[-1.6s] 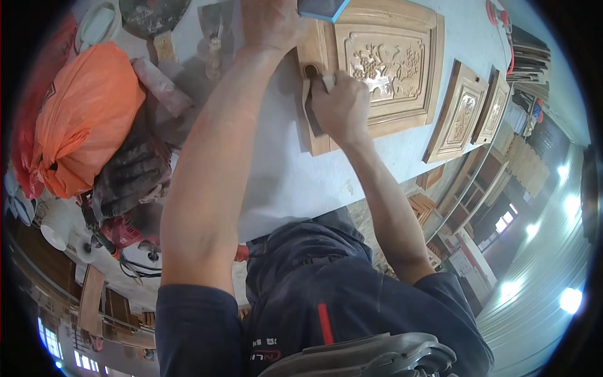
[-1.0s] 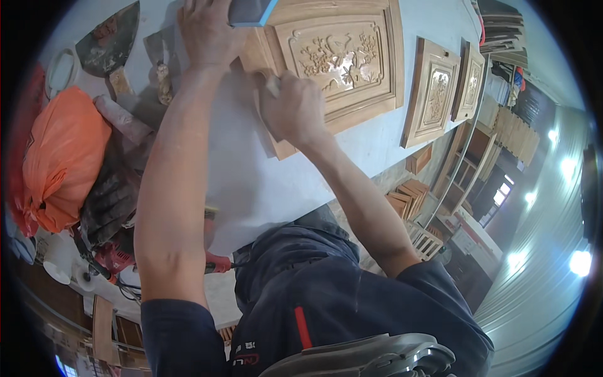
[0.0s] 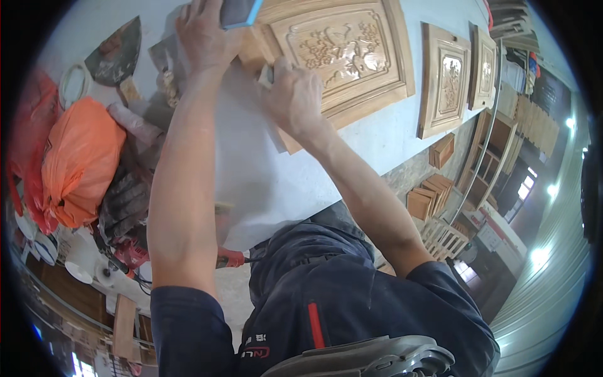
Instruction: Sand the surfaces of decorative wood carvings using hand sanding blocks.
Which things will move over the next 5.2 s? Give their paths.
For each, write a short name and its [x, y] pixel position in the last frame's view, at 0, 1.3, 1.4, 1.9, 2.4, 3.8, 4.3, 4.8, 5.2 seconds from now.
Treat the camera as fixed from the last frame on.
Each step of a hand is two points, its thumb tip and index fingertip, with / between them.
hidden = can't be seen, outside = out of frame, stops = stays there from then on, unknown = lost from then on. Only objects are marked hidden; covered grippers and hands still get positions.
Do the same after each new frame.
blue-edged sanding block: [241, 12] hidden hidden [231, 53] [282, 13] [287, 17] [262, 14] [274, 12] [269, 12]
grey and pale yellow sanding sponge: [269, 83] [353, 91] [356, 103] [380, 102] [359, 122] [363, 90] [317, 109] [368, 29] [388, 53]
carved wooden door panel: [330, 52] [321, 55] [320, 57] [316, 69] [322, 72] [326, 73] [330, 69] [329, 70] [327, 74]
left hand: [230, 22]/outside [253, 35]/[240, 5] [245, 34]/[233, 5] [243, 68]/[213, 60] [274, 34]/outside [293, 35]/outside [283, 21]/outside [279, 29]/outside [277, 33]/[252, 0]
right hand: [270, 89]/[279, 84] [341, 111]/[339, 82] [348, 115]/[345, 86] [371, 101]/[377, 91] [327, 128]/[347, 103] [347, 96]/[363, 70] [295, 127]/[299, 96] [354, 39]/[366, 12] [369, 57]/[378, 37]

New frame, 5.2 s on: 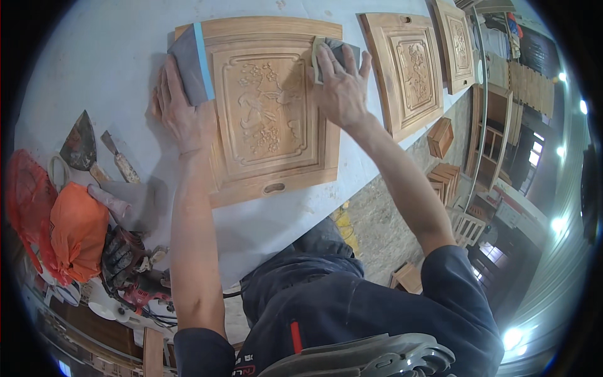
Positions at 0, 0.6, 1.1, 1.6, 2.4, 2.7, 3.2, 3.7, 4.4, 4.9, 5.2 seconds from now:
blue-edged sanding block: [192, 64] [164, 103] [167, 123] [168, 119] [211, 118] [369, 70] [370, 70] [350, 43] [346, 16] stops
grey and pale yellow sanding sponge: [334, 60] [326, 122] [239, 170] [342, 159] [399, 133] [392, 127] [438, 102] [430, 107] [411, 49] [417, 97] [417, 60]
carved wooden door panel: [264, 108] [265, 109] [262, 104] [263, 105] [207, 91] stops
carved wooden door panel: [410, 74] [410, 74] [410, 74] [410, 74] [410, 74] [412, 75] [396, 71] [402, 75] [403, 70] [401, 73] [398, 76]
left hand: [207, 81]/[172, 59] [179, 110]/[158, 104] [180, 125]/[158, 112] [179, 121]/[154, 110] [243, 127]/[206, 118] [356, 89]/[370, 59] [364, 88]/[375, 55] [347, 65]/[351, 31] [347, 39]/[347, 7] [346, 38]/[344, 7] [343, 33]/[338, 5]
right hand: [314, 72]/[319, 46] [311, 132]/[325, 103] [233, 192]/[222, 166] [322, 164]/[328, 139] [393, 146]/[405, 120] [386, 138]/[394, 119] [433, 104]/[437, 99] [418, 118]/[427, 100] [402, 85]/[409, 68] [404, 99]/[410, 83] [404, 69]/[412, 53]

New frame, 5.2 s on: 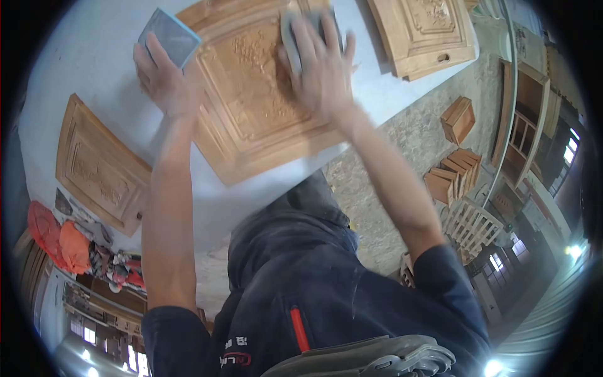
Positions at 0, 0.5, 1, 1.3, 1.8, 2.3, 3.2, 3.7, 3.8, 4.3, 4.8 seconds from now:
blue-edged sanding block: [171, 39] [159, 42] [161, 44] [166, 46] [212, 20] [180, 42] [242, 182] [232, 166] [237, 174] [191, 135] [189, 137]
grey and pale yellow sanding sponge: [309, 38] [339, 116] [338, 105] [310, 9] [329, 32] [331, 35] [329, 19] [322, 23] [321, 15] [278, 158] [299, 144]
carved wooden door panel: [262, 83] [250, 85] [251, 78] [254, 81] [261, 83] [251, 89] [262, 75] [260, 71] [257, 70] [257, 100] [256, 97]
left hand: [188, 54]/[150, 39] [184, 49]/[143, 38] [182, 56]/[143, 43] [187, 58]/[151, 41] [215, 39]/outside [188, 62]/[198, 22] [250, 195]/[248, 164] [238, 173]/[236, 144] [244, 186]/[243, 159] [219, 136]/[184, 126] [218, 138]/[183, 127]
right hand: [282, 62]/[296, 30] [316, 129]/[331, 101] [313, 108]/[329, 81] [287, 25]/outside [305, 42]/[325, 17] [306, 44]/[327, 20] [305, 30]/[324, 4] [304, 25]/[318, 2] [305, 23]/[318, 4] [286, 171]/[266, 156] [286, 157]/[278, 140]

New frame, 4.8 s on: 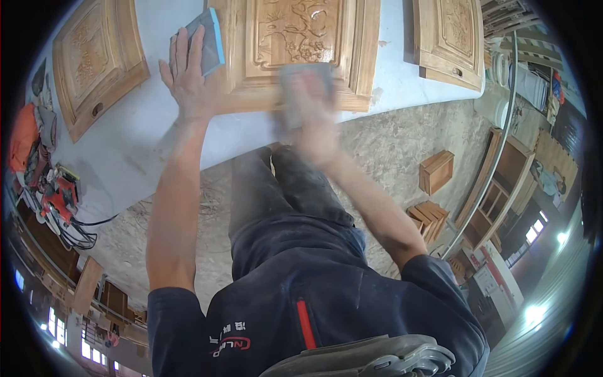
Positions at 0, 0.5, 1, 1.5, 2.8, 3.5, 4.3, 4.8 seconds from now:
blue-edged sanding block: [200, 44] [194, 43] [193, 44] [200, 48] [207, 63] outside outside outside
grey and pale yellow sanding sponge: [307, 93] [257, 95] [268, 96] [350, 72] [244, 5] [284, 15] [331, 3] [326, 72]
left hand: [224, 62]/[203, 29] [217, 62]/[195, 30] [222, 63]/[198, 31] [225, 62]/[203, 30] [222, 75]/[204, 43] outside outside outside
right hand: [286, 105]/[290, 79] [250, 117]/[255, 84] [256, 111]/[251, 89] [320, 83]/[339, 59] [216, 23]/[231, 1] [247, 45]/[273, 8] [289, 23]/[325, 2] [289, 72]/[321, 47]

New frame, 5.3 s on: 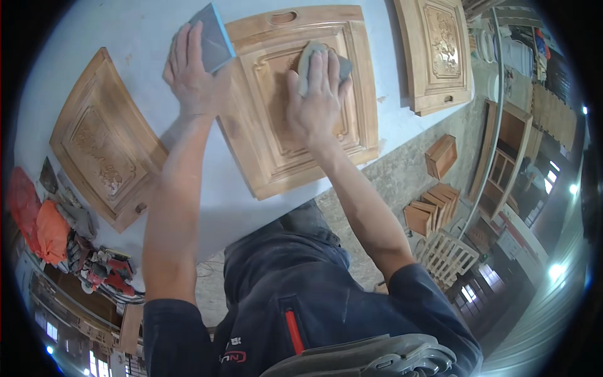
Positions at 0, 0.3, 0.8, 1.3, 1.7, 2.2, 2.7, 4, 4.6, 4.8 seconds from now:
blue-edged sanding block: [210, 39] [204, 44] [208, 45] [206, 54] [206, 47] [219, 46] [258, 139] [183, 111] [156, 114] [140, 134]
grey and pale yellow sanding sponge: [323, 68] [299, 70] [302, 144] [325, 154] [292, 153] [282, 155] [329, 86] [372, 105] [385, 105] [379, 106]
carved wooden door panel: [300, 99] [294, 97] [297, 99] [300, 95] [305, 83] [300, 89] [302, 86] [286, 101] [309, 93] [297, 94]
left hand: [229, 54]/[203, 23] [223, 56]/[198, 26] [223, 53]/[197, 22] [219, 53]/[193, 26] [218, 48]/[192, 22] [226, 54]/[202, 17] [257, 151]/[267, 117] [183, 124]/[180, 94] [150, 131]/[149, 105] [136, 141]/[135, 116]
right hand: [279, 88]/[307, 61] [271, 91]/[285, 55] [276, 160]/[286, 127] [294, 160]/[312, 131] [273, 158]/[300, 132] [262, 171]/[269, 141] [305, 104]/[317, 75] [352, 110]/[383, 103] [365, 105]/[391, 99] [363, 106]/[392, 100]

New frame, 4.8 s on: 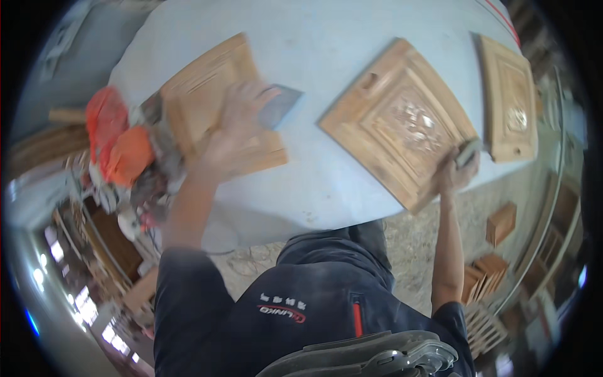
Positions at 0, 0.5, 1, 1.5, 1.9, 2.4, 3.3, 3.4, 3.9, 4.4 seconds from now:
blue-edged sanding block: [278, 106] [326, 102] [317, 114] [328, 41] [327, 44] [321, 45] [318, 54] [319, 52] [320, 49] [324, 45]
grey and pale yellow sanding sponge: [467, 153] [454, 150] [462, 70] [364, 128] [359, 103] [355, 93] [365, 154] [361, 144] [371, 150] [428, 140]
carved wooden door panel: [407, 127] [405, 119] [398, 88] [404, 90] [402, 88] [402, 86] [401, 91] stops
left hand: [270, 110]/[281, 89] [331, 114]/[327, 97] [331, 121]/[311, 109] [328, 53]/[322, 28] [330, 60]/[322, 30] [330, 61]/[319, 31] [324, 60]/[311, 33] [330, 54]/[313, 24] [321, 53]/[313, 25] [318, 65]/[319, 35]
right hand: [456, 150]/[478, 151] [442, 154]/[458, 142] [446, 77]/[461, 58] [351, 141]/[354, 109] [347, 121]/[352, 95] [340, 107]/[344, 78] [349, 160]/[354, 134] [345, 152]/[351, 127] [360, 161]/[365, 138] [411, 142]/[425, 124]

